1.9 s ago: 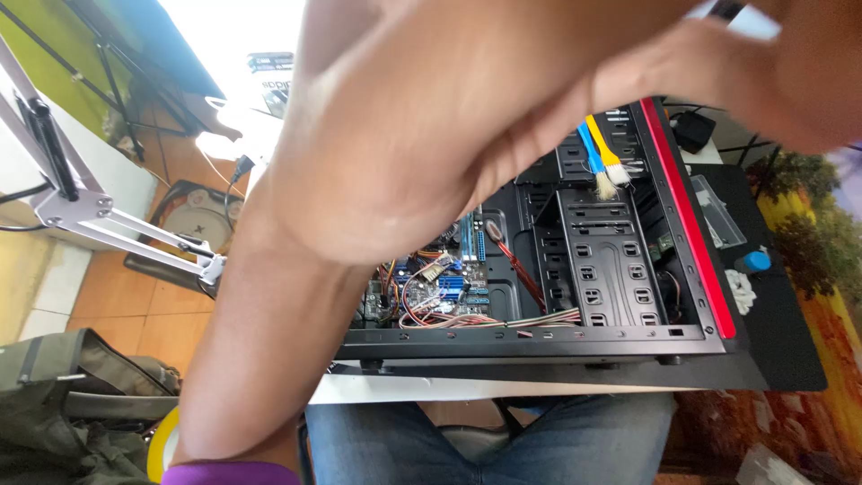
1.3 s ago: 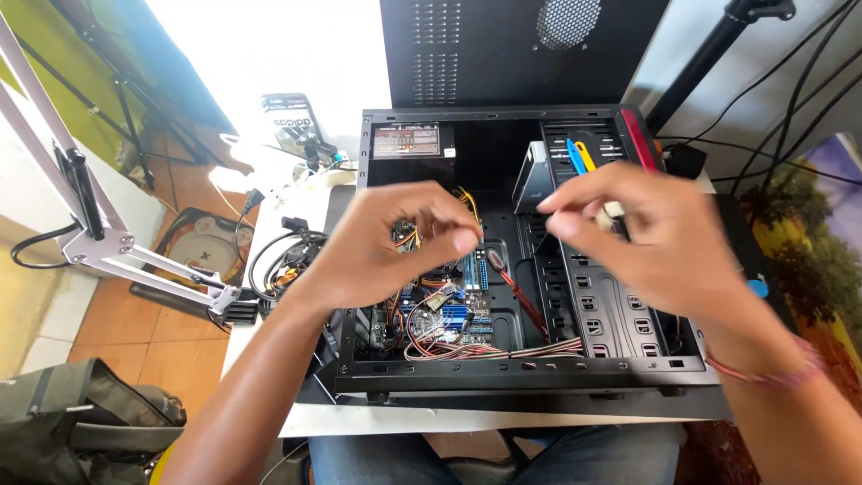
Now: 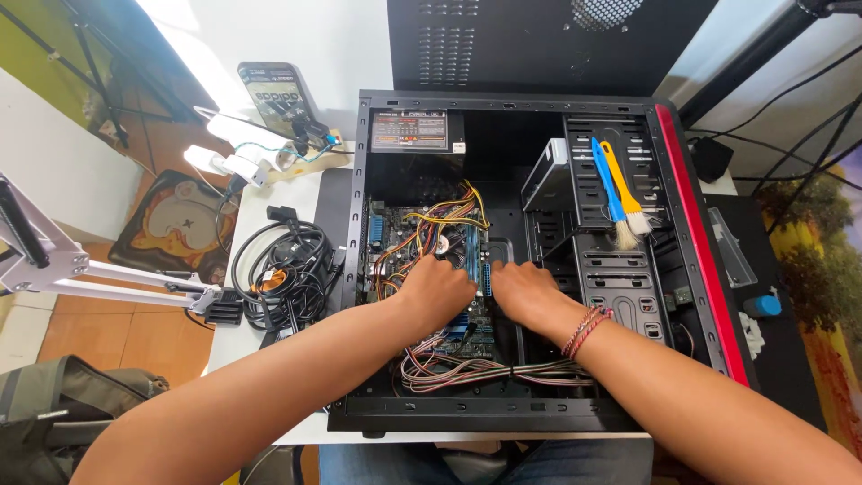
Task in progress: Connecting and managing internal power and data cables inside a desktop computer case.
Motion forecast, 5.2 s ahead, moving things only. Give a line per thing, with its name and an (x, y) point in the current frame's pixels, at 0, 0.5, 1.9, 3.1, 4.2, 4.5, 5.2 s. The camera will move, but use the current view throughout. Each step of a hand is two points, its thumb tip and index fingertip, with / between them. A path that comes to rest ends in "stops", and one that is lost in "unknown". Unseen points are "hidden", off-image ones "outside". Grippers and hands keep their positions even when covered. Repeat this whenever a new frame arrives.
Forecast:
thick tied multicolored cable bundle: (488, 372) (488, 372) (478, 321) (496, 295) (495, 330) stops
left hand: (452, 293)/(459, 290) (443, 317)/(458, 298) (454, 325)/(451, 307) (451, 290)/(449, 270) (445, 299)/(453, 268) (446, 295)/(456, 262) (476, 307)/(459, 265)
right hand: (507, 284)/(506, 273) (503, 310)/(511, 299) (508, 348)/(507, 334) (490, 327)/(485, 307) (468, 305)/(458, 296) (462, 289)/(463, 280) (480, 250)/(471, 244)

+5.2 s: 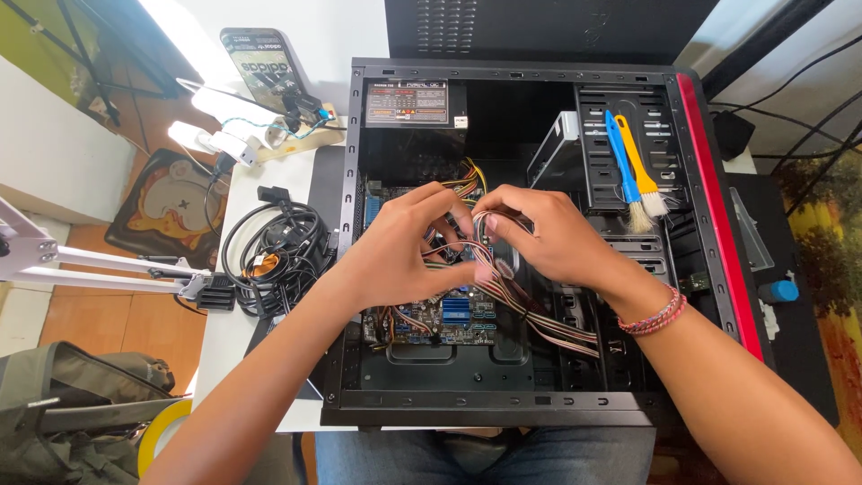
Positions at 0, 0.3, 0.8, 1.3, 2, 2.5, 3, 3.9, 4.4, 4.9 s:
thin red and white connector wires: (482, 240) (481, 235) (484, 258) (476, 255) (490, 253) (494, 259) (510, 219) (495, 192) (494, 210) (491, 212)
left hand: (485, 282)/(467, 236) (471, 252)/(460, 240) (470, 252)/(477, 241) (469, 259)/(463, 249) (448, 260)/(460, 247) (451, 257)/(452, 248) (453, 254)/(444, 258) (459, 278)/(475, 260) (457, 290)/(470, 273) (475, 287)/(481, 257)
right hand: (488, 220)/(479, 214) (492, 219)/(483, 209) (484, 254)/(478, 248) (483, 247)/(490, 252) (502, 242)/(504, 262) (500, 243)/(526, 263) (530, 182)/(559, 219) (514, 196)/(510, 213) (502, 214)/(497, 226) (495, 221)/(496, 228)

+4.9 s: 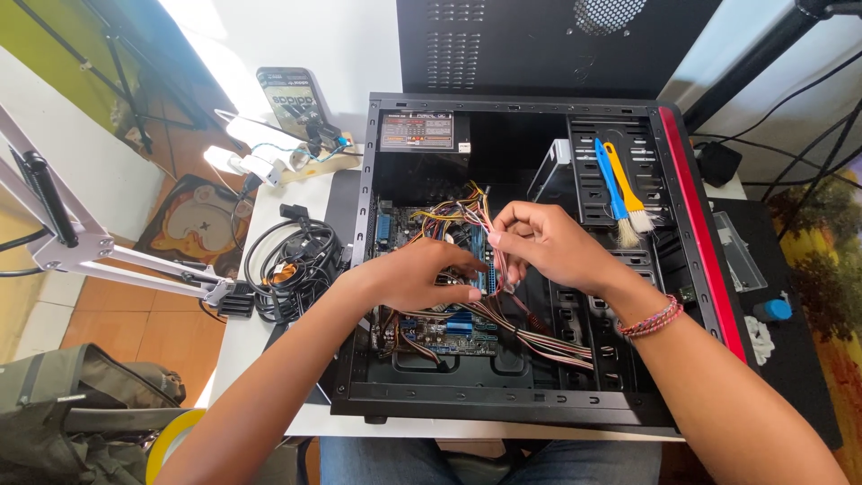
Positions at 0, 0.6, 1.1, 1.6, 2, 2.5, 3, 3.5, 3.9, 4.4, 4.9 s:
red toothbrush: (524, 309) (524, 309) (524, 309) (524, 309) (524, 309) (524, 309) (524, 309) (524, 309) (524, 309) (528, 283) (533, 254)
thin red and white connector wires: (489, 229) (484, 239) (482, 242) (480, 240) (490, 240) (470, 226) (476, 221) (481, 226) (480, 227) (468, 238) (464, 237)
left hand: (475, 297)/(481, 271) (494, 274)/(481, 262) (491, 268)/(480, 245) (487, 256)/(476, 237) (492, 260)/(475, 243) (483, 262)/(469, 216) (483, 241)/(469, 203) (479, 219)/(476, 213) (486, 212)/(491, 195) (483, 215)/(492, 198) (475, 201)/(481, 183)
right hand: (493, 237)/(494, 244) (492, 234)/(489, 237) (498, 237)/(489, 233) (487, 288)/(482, 274) (489, 273)/(492, 276) (506, 219)/(498, 208) (518, 207)/(496, 207) (486, 245)/(498, 232) (477, 269)/(490, 257) (510, 279)/(520, 274) (506, 299)/(508, 297)

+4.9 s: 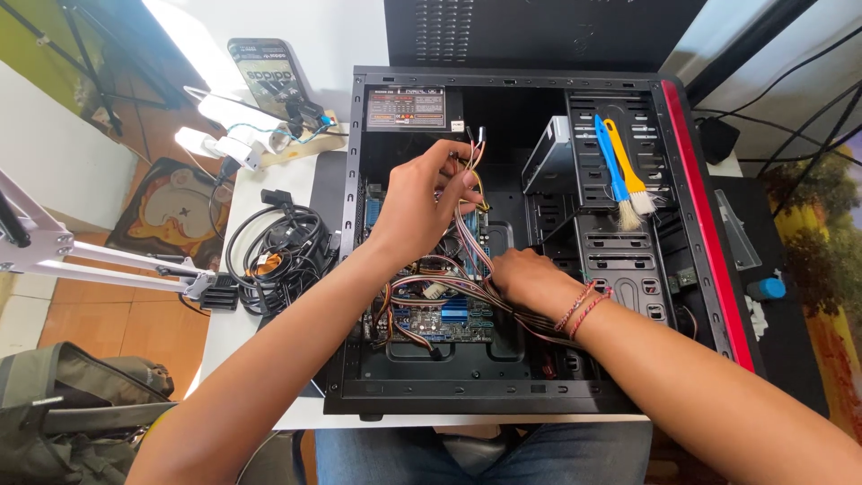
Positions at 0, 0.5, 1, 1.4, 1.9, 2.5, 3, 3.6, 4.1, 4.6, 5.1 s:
red toothbrush: (533, 228) (539, 197) (499, 235) (507, 231) (511, 230) (524, 216) (547, 204) (538, 200) (523, 199) (563, 153) (548, 175)
thin red and white connector wires: (461, 216) (458, 212) (456, 208) (459, 210) (463, 197) (464, 202) (444, 200) (454, 193) (454, 188) (457, 179) (474, 186)
left hand: (472, 178)/(478, 157) (461, 170)/(469, 152) (457, 167)/(462, 150) (459, 164)/(463, 146) (458, 164)/(456, 147) (451, 158)/(446, 145) (447, 160)/(450, 145) (482, 168)/(481, 154) (478, 162)/(477, 156) (481, 179)/(476, 172) (494, 195)/(476, 189)
right hand: (503, 279)/(505, 277) (526, 184)/(538, 187) (476, 248)/(474, 234) (471, 261)/(473, 259) (472, 239)/(483, 251) (488, 215)/(480, 229) (523, 189)/(515, 199) (506, 188)/(501, 193) (500, 204)/(496, 199) (555, 134)/(536, 133) (507, 185)/(504, 181)

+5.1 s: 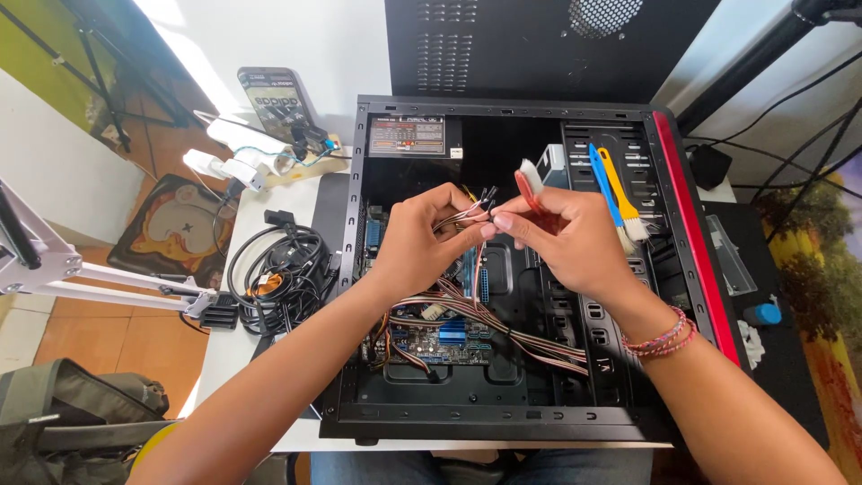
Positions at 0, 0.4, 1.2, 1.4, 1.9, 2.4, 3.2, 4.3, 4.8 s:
red toothbrush: (543, 210) (556, 225) (559, 204) (554, 212) (551, 223) (549, 224) (543, 236) (545, 229) (547, 228)
left hand: (491, 229)/(473, 222) (494, 231)/(477, 226) (489, 225)/(490, 226) (489, 226)/(490, 224) (486, 228)/(490, 225) (488, 230)/(492, 226) (490, 235)/(492, 231) stops
right hand: (503, 219)/(500, 215) (505, 228)/(501, 218) (548, 206)/(540, 198) (552, 217)/(535, 211) (534, 235)/(518, 221) (532, 234)/(524, 220) (532, 238)/(526, 228) stops

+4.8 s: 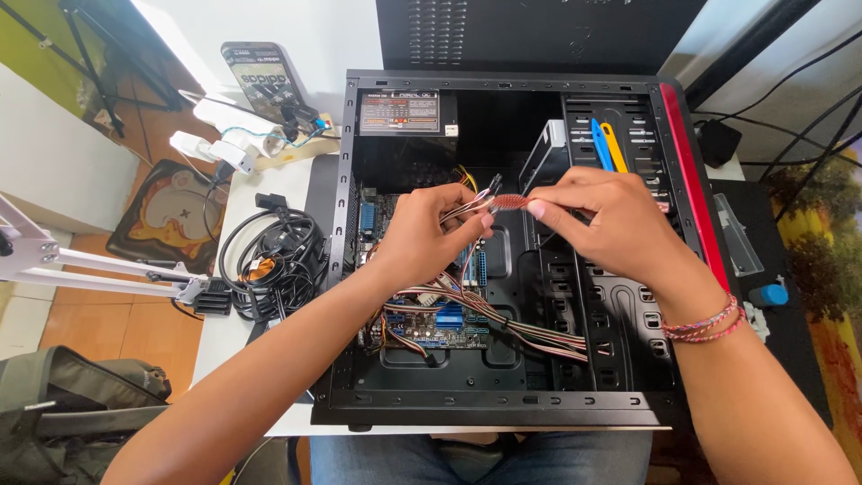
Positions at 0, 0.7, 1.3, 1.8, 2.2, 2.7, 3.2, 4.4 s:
red toothbrush: (545, 206) (545, 216) (545, 215) (566, 180) (535, 199) (564, 182) (567, 183) (555, 197)
thin red and white connector wires: (474, 207) (475, 212) (476, 211) (476, 210) (483, 212) (495, 229) stops
left hand: (488, 220)/(485, 216) (488, 223)/(480, 223) (488, 224)/(479, 222) (489, 224)/(481, 221) (494, 226)/(481, 224) (467, 200)/(472, 190) (466, 218)/(476, 219) (497, 232)/(502, 231)
right hand: (531, 215)/(526, 204) (535, 217)/(531, 205) (530, 220)/(523, 208) (547, 190)/(552, 188) (505, 219)/(503, 210) (525, 202)/(525, 203) (530, 202)/(533, 199) (522, 217)/(526, 213)

